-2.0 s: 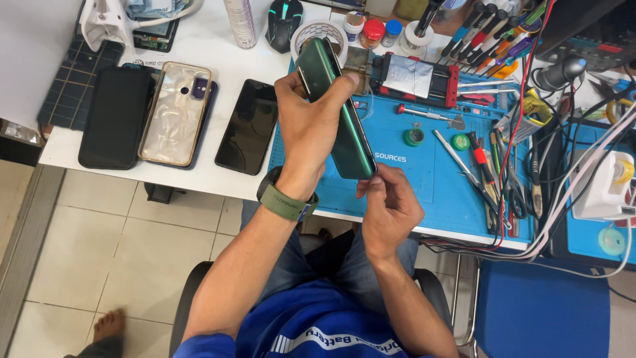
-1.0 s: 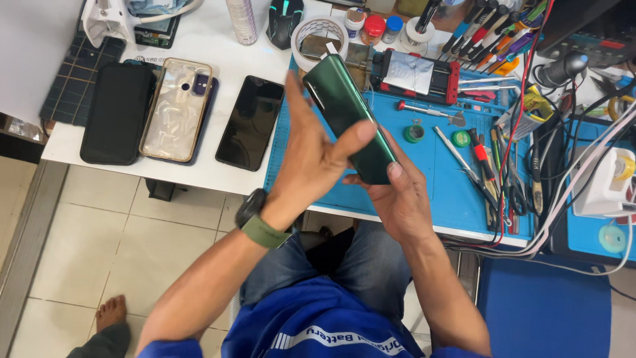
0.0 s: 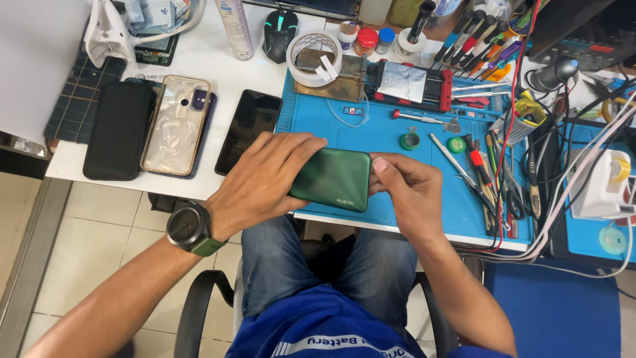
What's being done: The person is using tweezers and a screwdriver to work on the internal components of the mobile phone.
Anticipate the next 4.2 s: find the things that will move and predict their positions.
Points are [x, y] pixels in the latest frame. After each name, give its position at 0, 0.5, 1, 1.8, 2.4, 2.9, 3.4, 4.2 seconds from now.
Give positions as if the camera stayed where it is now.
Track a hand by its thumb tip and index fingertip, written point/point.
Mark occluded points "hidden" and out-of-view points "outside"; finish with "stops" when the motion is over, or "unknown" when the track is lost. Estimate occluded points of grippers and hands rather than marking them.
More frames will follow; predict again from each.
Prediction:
green smartphone: [316, 176] [315, 177] [311, 172] [326, 164] [327, 208] [333, 184] [339, 167] [337, 159]
left hand: [307, 202]/[321, 143] [301, 204]/[313, 144] [313, 193]/[311, 137] [343, 209]/[307, 136] [358, 221]/[326, 142] [361, 195]/[330, 122] [368, 179]/[327, 103] [356, 159]/[320, 101]
right hand: [378, 163]/[367, 159] [370, 156]/[362, 157] [365, 164]/[359, 146] [378, 164]/[376, 141] [360, 161]/[347, 154] [367, 140]/[357, 132] [373, 124]/[363, 128] [369, 128]/[361, 120]

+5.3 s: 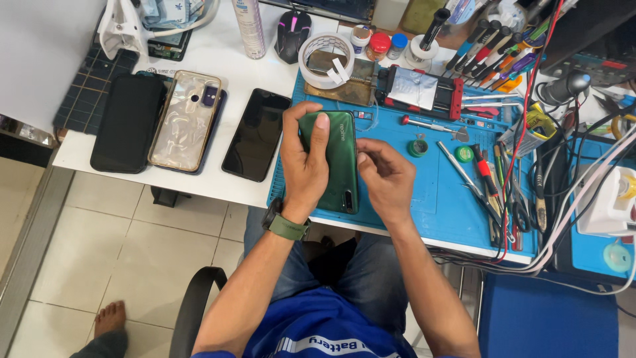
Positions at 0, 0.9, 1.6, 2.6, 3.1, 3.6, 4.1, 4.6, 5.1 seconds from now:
left hand: [319, 117]/[319, 101] [312, 113]/[312, 101] [317, 115]/[317, 103] [315, 117]/[316, 107] [312, 116]/[314, 107] [307, 114]/[310, 105] [307, 114]/[309, 106] [309, 117]/[311, 108] [299, 114]/[302, 105]
right hand: [361, 151]/[354, 141] [357, 149]/[350, 141] [360, 125]/[349, 122] [360, 160]/[354, 155] [359, 138]/[350, 135] [360, 189]/[356, 180] [367, 165]/[358, 162] [355, 135]/[344, 138] [363, 188]/[356, 185]

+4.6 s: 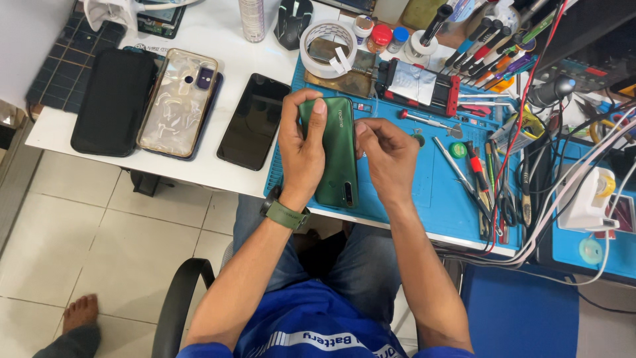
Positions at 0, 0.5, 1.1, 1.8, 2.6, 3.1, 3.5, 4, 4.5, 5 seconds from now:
black cleaning brush: [525, 186] [525, 186] [525, 186] [525, 186] hidden hidden hidden [372, 141] [412, 248] [372, 182]
left hand: [319, 104]/[320, 95] [310, 100]/[311, 92] [310, 105]/[312, 97] [312, 102]/[313, 93] [309, 104]/[308, 97] [311, 105]/[313, 99] [312, 107]/[313, 99] [313, 106]/[314, 98] [304, 102]/[304, 95] [300, 102]/[301, 97]
right hand: [361, 125]/[349, 129] [363, 181]/[357, 177] [378, 251]/[367, 257] [359, 114]/[348, 120] [520, 181]/[519, 176] [517, 180]/[514, 178] [540, 170]/[550, 172] [376, 157]/[376, 150] [407, 260]/[409, 255] [375, 196]/[372, 191]

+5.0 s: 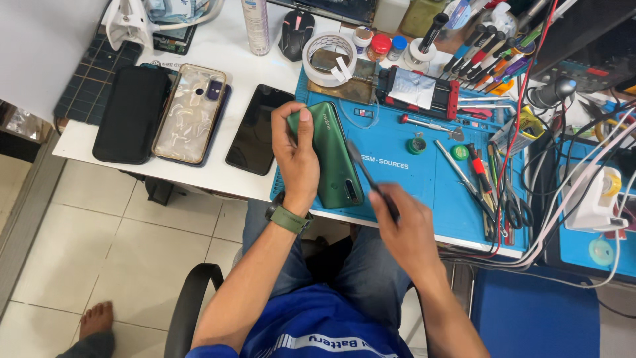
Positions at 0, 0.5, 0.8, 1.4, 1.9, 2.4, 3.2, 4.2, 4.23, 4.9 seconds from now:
green smartphone: [328, 155] [331, 157] [325, 155] [334, 141] [332, 132] [335, 128] [331, 128] [358, 147] [355, 145] [351, 142]
black cleaning brush: [374, 184] [401, 206] [376, 179] [391, 226] [365, 242] [388, 213] [399, 232] [433, 153] [435, 157] [385, 184]
left hand: [301, 110]/[303, 105] [352, 127]/[315, 109] [340, 122]/[308, 108] [338, 98]/[310, 100] [329, 87]/[301, 95] [327, 85]/[300, 94] [320, 85]/[293, 96] [365, 191]/[359, 107] [366, 188]/[355, 106] [375, 162]/[339, 103]
right hand: [376, 198]/[374, 194] [401, 219]/[395, 213] [376, 192]/[376, 189] [384, 238]/[390, 233] [367, 248]/[371, 241] [380, 225]/[386, 220] [371, 235]/[377, 231] [431, 136]/[402, 127] [436, 137]/[406, 126] [391, 185]/[375, 194]

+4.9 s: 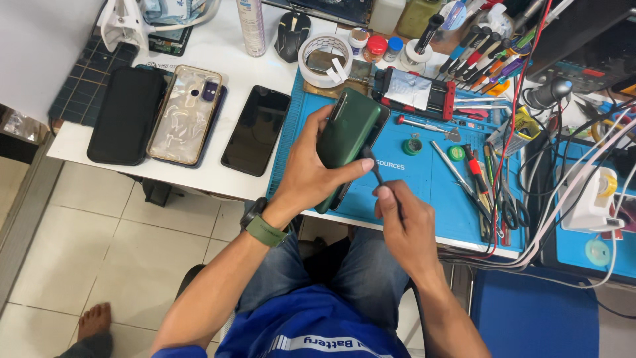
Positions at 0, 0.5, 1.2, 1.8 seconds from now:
green smartphone: [348, 144] [331, 129] [312, 113] [326, 115]
black cleaning brush: [383, 186] [372, 174] [357, 226] [362, 196]
left hand: [372, 165]/[336, 105] [361, 129]/[316, 97] [338, 105]/[290, 88] [348, 94]/[305, 99]
right hand: [388, 187]/[373, 196] [373, 177]/[361, 184] [357, 226]/[351, 233] [361, 205]/[348, 211]

